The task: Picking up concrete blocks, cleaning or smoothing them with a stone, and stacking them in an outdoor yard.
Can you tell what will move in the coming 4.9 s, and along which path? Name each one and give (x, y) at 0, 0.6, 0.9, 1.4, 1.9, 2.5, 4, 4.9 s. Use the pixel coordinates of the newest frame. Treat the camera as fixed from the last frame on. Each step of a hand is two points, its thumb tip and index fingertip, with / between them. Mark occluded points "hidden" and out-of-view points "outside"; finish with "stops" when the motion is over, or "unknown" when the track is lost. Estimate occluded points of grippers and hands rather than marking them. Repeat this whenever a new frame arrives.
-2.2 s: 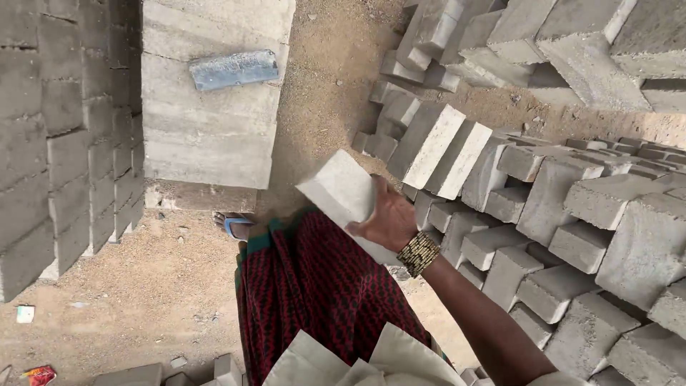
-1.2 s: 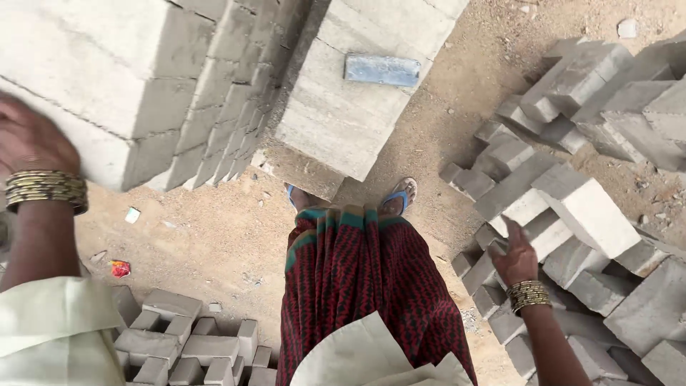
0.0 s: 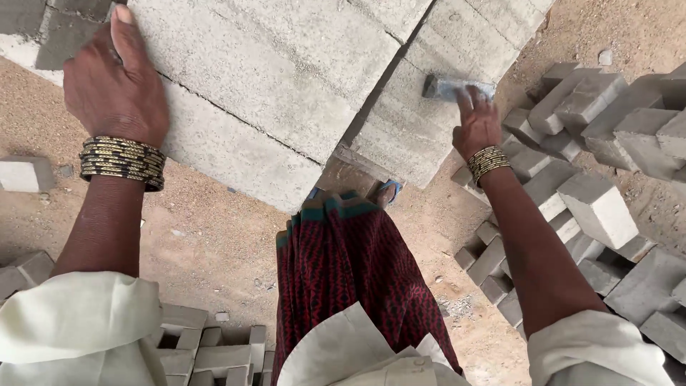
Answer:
blue-grey rubbing stone: (459, 89) (456, 130) (490, 166) (349, 161) hidden (236, 41) (173, 288) (238, 189)
left hand: (118, 13)/(126, 21) (116, 11)/(121, 55) (102, 8)/(109, 27) (106, 10)/(125, 34) (16, 17)/(62, 13) (27, 4)/(67, 10) (128, 301)/(151, 288) (196, 194)/(207, 206)
right hand: (463, 125)/(456, 86) (455, 129)/(462, 118) (504, 161)/(499, 154) (363, 156)/(383, 147) unknown

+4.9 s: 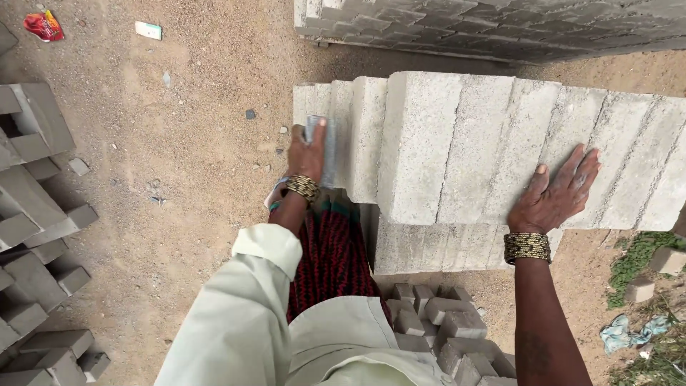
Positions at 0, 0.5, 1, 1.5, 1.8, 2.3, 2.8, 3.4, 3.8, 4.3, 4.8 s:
blue-grey rubbing stone: (320, 150) (236, 151) (353, 145) (427, 44) outside stops
grey concrete block: (420, 148) (420, 148) (420, 148) (420, 148) (431, 159) (392, 173) (390, 152) (376, 338) outside outside outside
left hand: (312, 125)/(292, 132) (214, 118)/(204, 135) (361, 105)/(338, 110) outside (468, 104)/(463, 68) (392, 123)/(383, 80) (404, 128)/(399, 88) (377, 312)/(394, 289) (287, 259)/(301, 237) (338, 199)/(333, 179) (523, 77)/(509, 38)
right hand: (540, 164)/(579, 146) (545, 161)/(585, 145) (550, 164)/(589, 146) (549, 168)/(587, 151) (553, 166)/(592, 150) (531, 168)/(566, 156) (378, 163)/(419, 124) (361, 360)/(403, 338) outside outside (343, 374)/(356, 359)

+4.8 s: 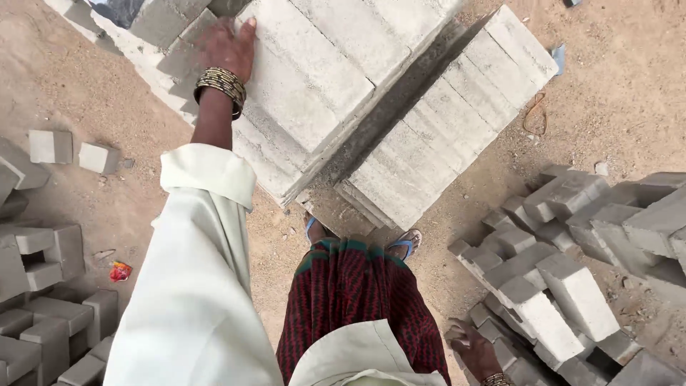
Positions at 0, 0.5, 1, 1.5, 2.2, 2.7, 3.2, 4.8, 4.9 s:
grey concrete block: (287, 91) (278, 136) (279, 169) (521, 340) (606, 353) stops
grey concrete block: (316, 59) (316, 59) (316, 59) (316, 59) (316, 59) (316, 59) (309, 92) (589, 311) (589, 308)
left hand: (248, 21)/(221, 14) (216, 113)/(207, 114) (211, 147)/(208, 133) (262, 296)/(262, 268) (249, 207)/(235, 190) outside (250, 92)/(226, 66) (254, 111)/(239, 95) (255, 59)/(229, 44)
right hand: (451, 342)/(454, 320) (280, 193)/(274, 122) (298, 205)/(301, 146) (514, 346)/(558, 354) (590, 356)/(649, 376) (442, 369)/(450, 349) (305, 160)/(313, 90) (561, 307)/(619, 334) (571, 320)/(630, 339)

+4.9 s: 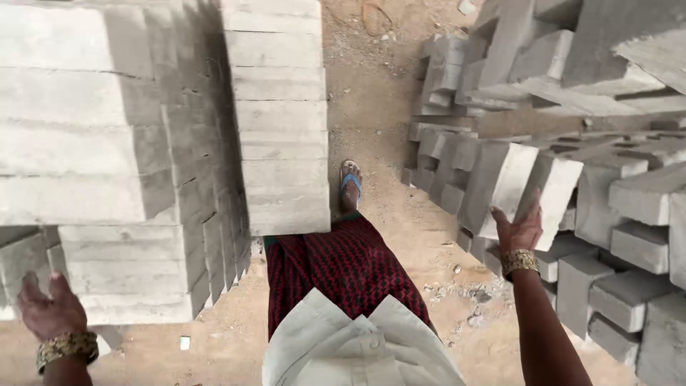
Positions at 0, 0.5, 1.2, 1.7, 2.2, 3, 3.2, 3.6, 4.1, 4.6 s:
left hand: (57, 271)/(32, 275) (5, 179)/outside outside/(32, 181) outside/(33, 186) outside/(27, 194) outside/(32, 188) outside/(38, 187) outside/(37, 180) outside outside
right hand: (489, 211)/(543, 191) (440, 274)/(442, 243) (313, 268)/(307, 241) (391, 230)/(381, 213) outside outside outside outside (59, 181)/(23, 137) (51, 189)/(16, 143)

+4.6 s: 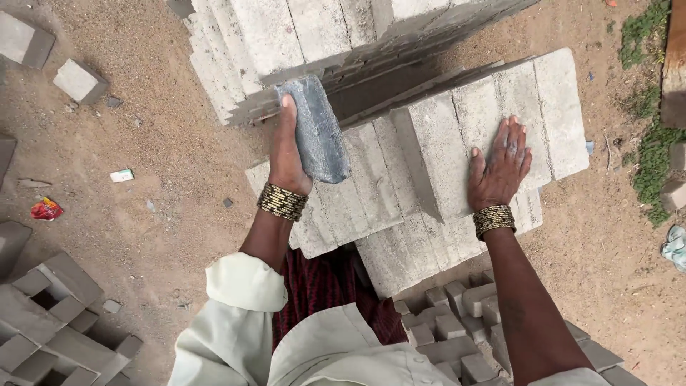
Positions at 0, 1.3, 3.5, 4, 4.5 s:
blue-grey rubbing stone: (315, 129) (380, 257) (504, 155) (525, 130) (614, 172)
left hand: (290, 96)/(316, 93) (379, 257)/(368, 230) unknown
right hand: (475, 145)/(507, 116) (382, 292)/(412, 257) (490, 171)/(524, 131) (509, 143)/(548, 108) (640, 162)/(592, 141)

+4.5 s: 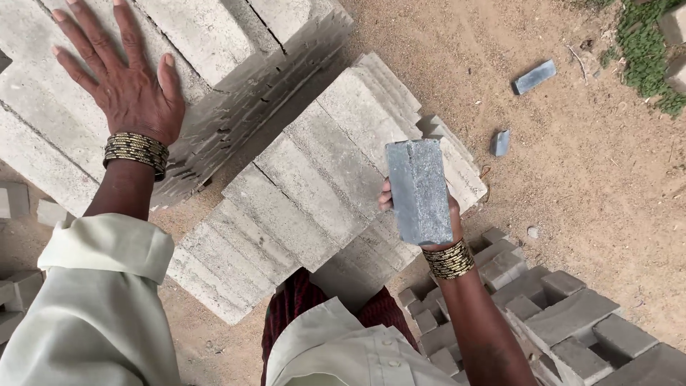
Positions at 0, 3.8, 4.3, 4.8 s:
grey concrete block: (370, 120) (447, 246) outside outside
right hand: (438, 173)/(394, 163) (425, 254)/(491, 240) outside outside

